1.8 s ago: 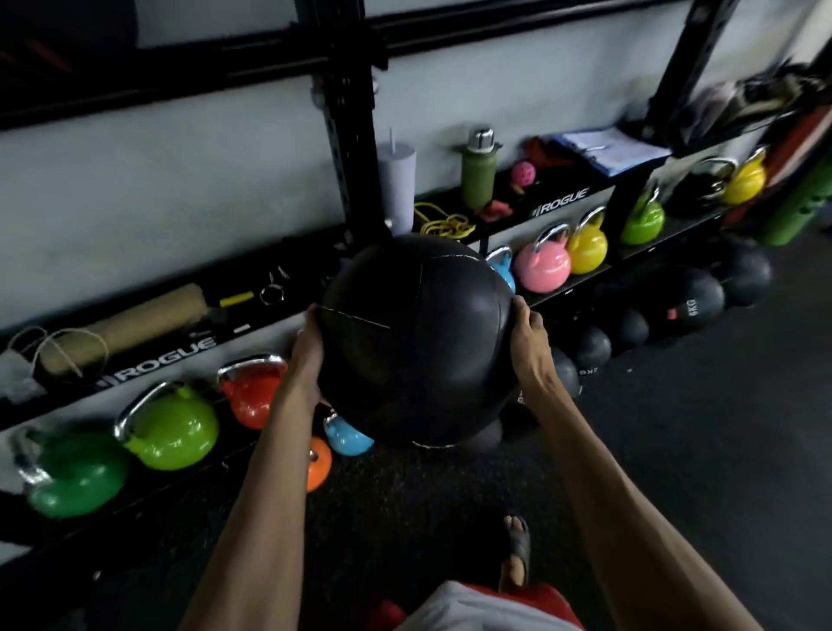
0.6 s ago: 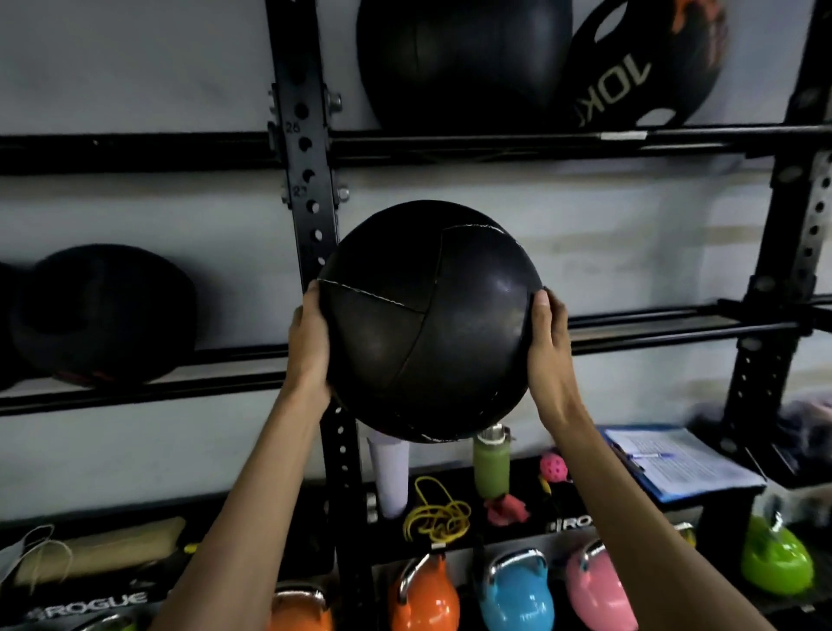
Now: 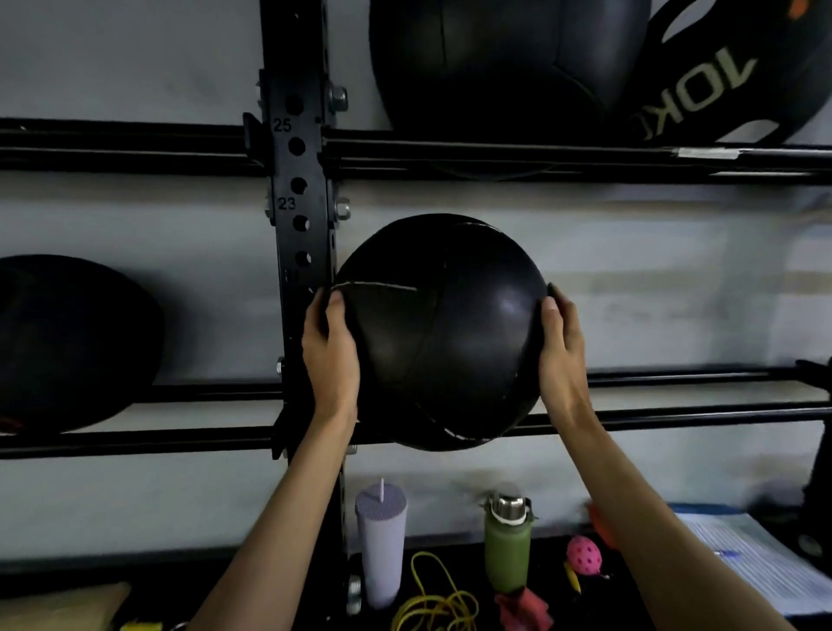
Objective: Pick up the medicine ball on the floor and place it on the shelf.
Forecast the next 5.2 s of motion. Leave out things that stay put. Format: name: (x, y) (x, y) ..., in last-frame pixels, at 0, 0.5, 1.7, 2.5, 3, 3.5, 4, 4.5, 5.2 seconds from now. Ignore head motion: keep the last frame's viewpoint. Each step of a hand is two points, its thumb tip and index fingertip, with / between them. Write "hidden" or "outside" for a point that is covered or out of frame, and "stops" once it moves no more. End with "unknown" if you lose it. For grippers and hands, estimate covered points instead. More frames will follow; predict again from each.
left hand: (336, 296)/(333, 285) (418, 310)/(400, 274) outside outside outside outside outside outside outside
right hand: (547, 302)/(544, 286) (537, 297)/(532, 286) outside outside outside outside outside outside outside

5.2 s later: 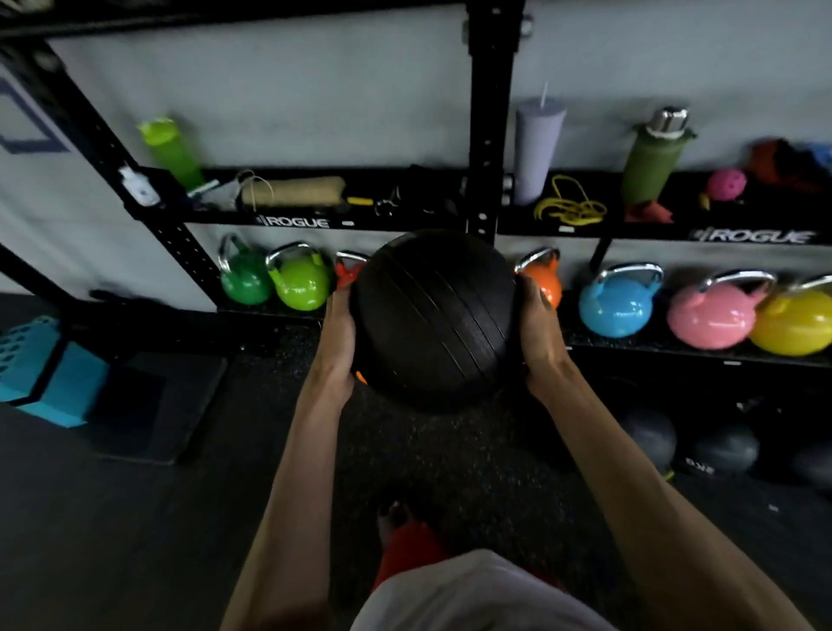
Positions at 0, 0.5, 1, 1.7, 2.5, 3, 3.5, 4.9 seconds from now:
small black ribbed slam ball: (435, 320) (326, 90) outside outside outside outside outside outside
left hand: (353, 278)/(385, 283) (201, 21)/(257, 41) outside outside outside outside outside outside
right hand: (516, 270)/(494, 280) outside/(385, 16) outside outside outside outside outside outside

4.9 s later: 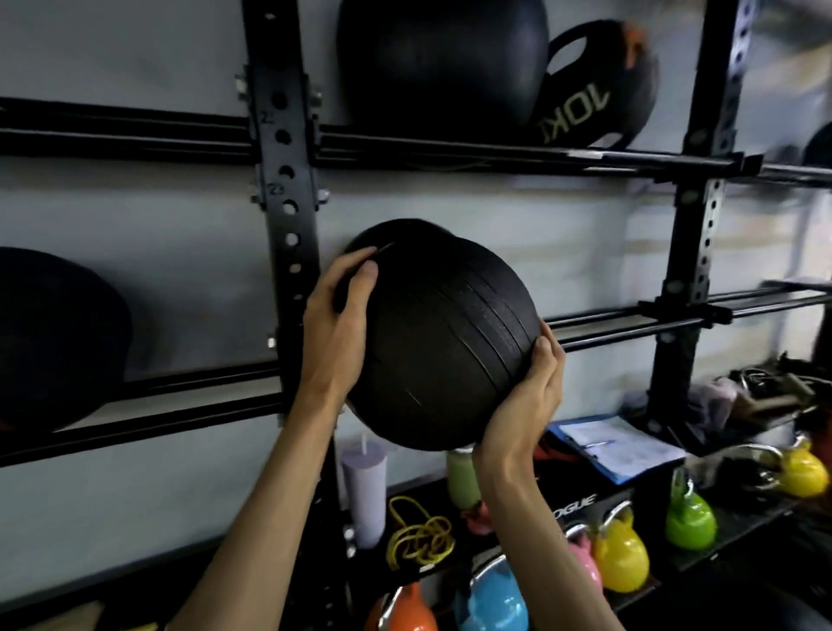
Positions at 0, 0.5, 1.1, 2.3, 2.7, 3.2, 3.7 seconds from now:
small black ribbed slam ball: (442, 343) (607, 299) (580, 285) (534, 299) (550, 303) stops
left hand: (380, 264)/(389, 248) (558, 247)/(546, 238) (548, 240)/(537, 233) (526, 265)/(512, 259) (538, 431)/(535, 424) outside outside

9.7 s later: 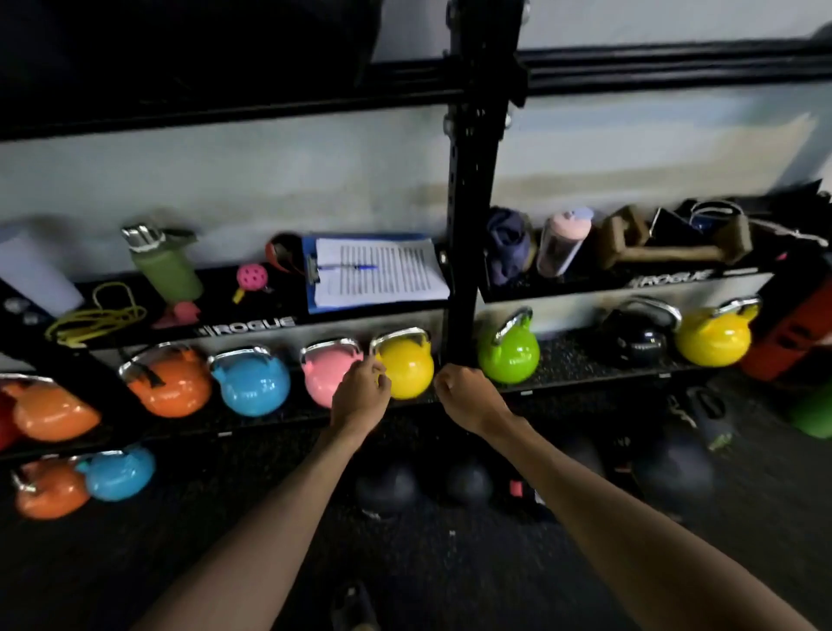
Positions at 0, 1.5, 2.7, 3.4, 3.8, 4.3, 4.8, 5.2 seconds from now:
small black leather medicine ball: (386, 485) (386, 485) (386, 501) (391, 483) (407, 442) (388, 296) outside hidden
left hand: (382, 377)/(384, 373) (372, 513)/(377, 519) (344, 517)/(362, 532) (316, 460)/(316, 480) (302, 415)/(316, 427) (145, 177)/(209, 234) outside unknown
right hand: (441, 380)/(442, 389) (403, 463)/(410, 461) (401, 454)/(410, 462) (459, 448)/(460, 453) (501, 398)/(491, 406) (566, 190)/(526, 208) outside unknown

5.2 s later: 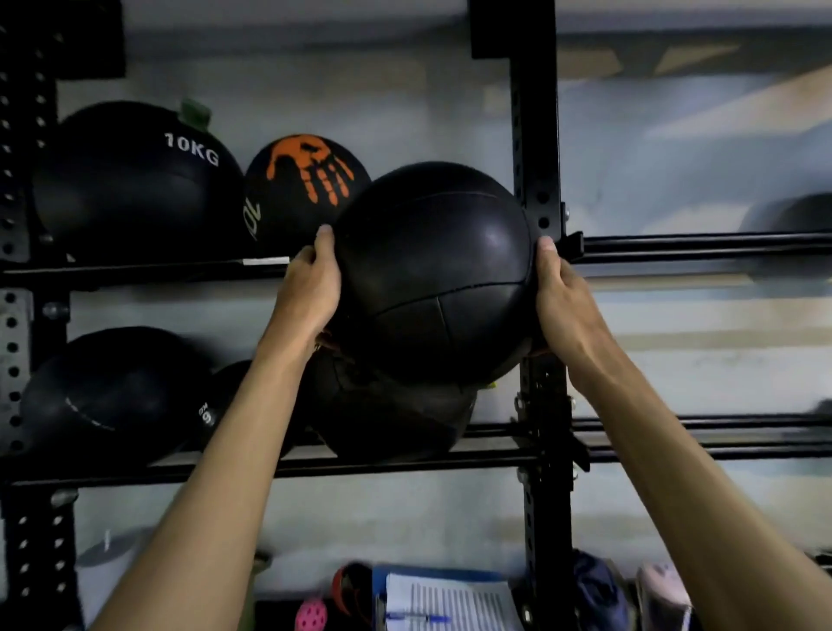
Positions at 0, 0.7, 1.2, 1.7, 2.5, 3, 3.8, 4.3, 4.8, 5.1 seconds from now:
small black leather medicine ball: (434, 273) (459, 174) (455, 171) (447, 177) (443, 199) (438, 234) hidden hidden hidden hidden
left hand: (323, 226)/(328, 245) (359, 132)/(367, 151) (426, 164)/(382, 142) (409, 167)/(391, 153) (425, 238)/(429, 208) (485, 412)/(490, 406) outside outside outside outside
right hand: (546, 230)/(525, 247) (520, 154)/(542, 137) (519, 124)/(514, 128) (463, 178)/(483, 137) (477, 227)/(474, 206) (544, 450)/(536, 450) outside outside outside outside

